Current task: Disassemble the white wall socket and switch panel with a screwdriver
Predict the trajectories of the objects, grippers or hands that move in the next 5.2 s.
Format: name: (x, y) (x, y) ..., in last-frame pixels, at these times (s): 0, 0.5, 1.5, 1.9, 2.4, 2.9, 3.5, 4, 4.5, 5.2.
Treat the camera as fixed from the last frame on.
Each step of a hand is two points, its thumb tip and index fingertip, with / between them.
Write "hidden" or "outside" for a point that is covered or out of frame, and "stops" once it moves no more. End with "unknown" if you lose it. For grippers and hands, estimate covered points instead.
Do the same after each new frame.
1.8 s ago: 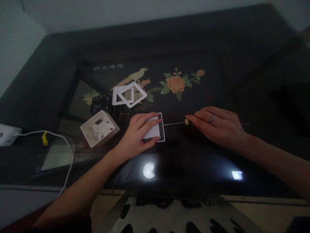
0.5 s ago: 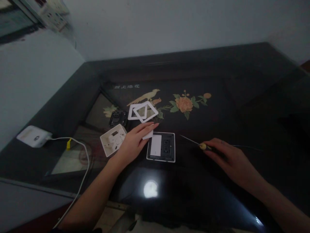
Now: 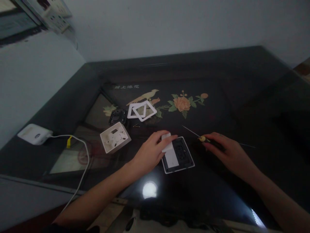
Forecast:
yellow and black screwdriver: (203, 138) (202, 137) (200, 150) (198, 146) (196, 141) (195, 142) (206, 139) (212, 131) (216, 138) (214, 147)
white rocker cover: (167, 140) (158, 130) stops
white rocker cover: (171, 157) (169, 155) (170, 156) (170, 157) (170, 157) (168, 157) (150, 133) stops
left hand: (160, 145)/(173, 134) (152, 135)/(164, 124) (174, 165)/(174, 142) (173, 167)/(174, 143) (173, 167)/(174, 142) (175, 167)/(170, 141) (153, 140)/(153, 125) (155, 138)/(157, 124) (179, 181)/(178, 143) (175, 175)/(178, 141)
right hand: (203, 143)/(200, 140) (206, 143)/(199, 138) (216, 151)/(204, 150) (214, 144)/(201, 142) (205, 140)/(195, 138) (203, 140)/(194, 138) (213, 143)/(206, 138) (220, 135)/(222, 132) (236, 126)/(234, 120) (236, 139)/(249, 132)

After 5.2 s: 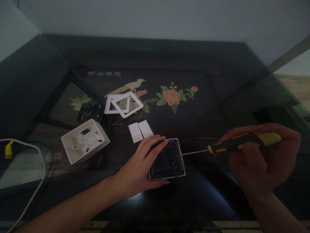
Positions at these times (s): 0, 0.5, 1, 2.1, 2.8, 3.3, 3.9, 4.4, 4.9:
yellow and black screwdriver: (213, 149) (204, 158) hidden hidden (195, 153) (194, 157) (194, 156) (198, 158) (196, 159)
left hand: (166, 180)/(170, 142) (167, 182)/(168, 142) (151, 149)/(163, 143) stops
right hand: (240, 140)/(258, 132) (220, 158)/(225, 144) unknown

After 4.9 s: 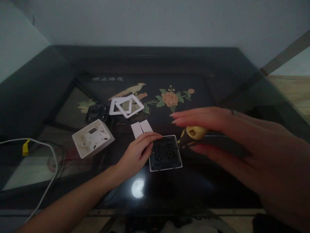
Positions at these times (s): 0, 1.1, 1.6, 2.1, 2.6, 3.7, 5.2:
left hand: (151, 143)/(162, 139) (151, 143)/(162, 139) (151, 143)/(162, 138) (159, 153)/(165, 139) (166, 165)/(167, 134) (162, 160)/(164, 135) (162, 159)/(165, 135)
right hand: (192, 140)/(174, 124) (191, 132)/(178, 119) (193, 138)/(173, 119) (194, 142)/(176, 122) (182, 148)/(176, 123) (191, 127)/(178, 108) (188, 137)/(177, 119)

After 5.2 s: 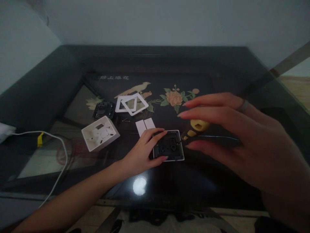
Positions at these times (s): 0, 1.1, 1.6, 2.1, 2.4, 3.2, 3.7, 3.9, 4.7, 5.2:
yellow and black screwdriver: (187, 135) (186, 133) (188, 132) (189, 130) (187, 133) (196, 134) (167, 158) (159, 158) (139, 132) (140, 132)
switch panel with black mechanism in white box: (168, 146) (168, 146) (168, 146) (168, 146) (168, 145) (168, 146) (166, 158) (166, 158) (168, 146) (168, 146)
left hand: (165, 157)/(168, 133) (165, 156)/(169, 133) (165, 156)/(169, 133) (165, 156)/(168, 133) (165, 156)/(168, 133) (165, 156)/(169, 133) (150, 149)/(156, 134) (147, 150)/(149, 137) (118, 124)/(116, 108) (120, 127)/(119, 109)
right hand: (192, 135)/(181, 117) (190, 129)/(180, 114) (192, 126)/(185, 108) (192, 123)/(186, 107) (187, 133)/(179, 113) (200, 130)/(203, 89) (159, 156)/(164, 125) (152, 155)/(160, 131) (172, 162)/(170, 133) (172, 161)/(169, 133)

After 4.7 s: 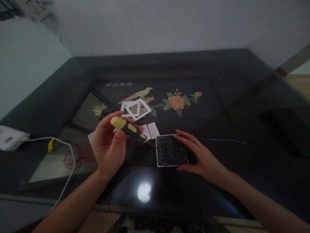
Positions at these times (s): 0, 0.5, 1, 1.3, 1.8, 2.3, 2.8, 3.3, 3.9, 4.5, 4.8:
yellow and black screwdriver: (142, 137) (144, 138) (163, 138) (160, 139) (157, 133) (158, 134) (158, 136) (159, 137) (158, 134) (157, 130) (157, 131)
left hand: (123, 130)/(121, 115) (124, 133)/(123, 116) (159, 136)/(174, 117) (163, 139)/(172, 132) (160, 139)/(178, 119) (156, 138)/(172, 111) (154, 127)/(166, 111) (155, 129)/(170, 113) unknown

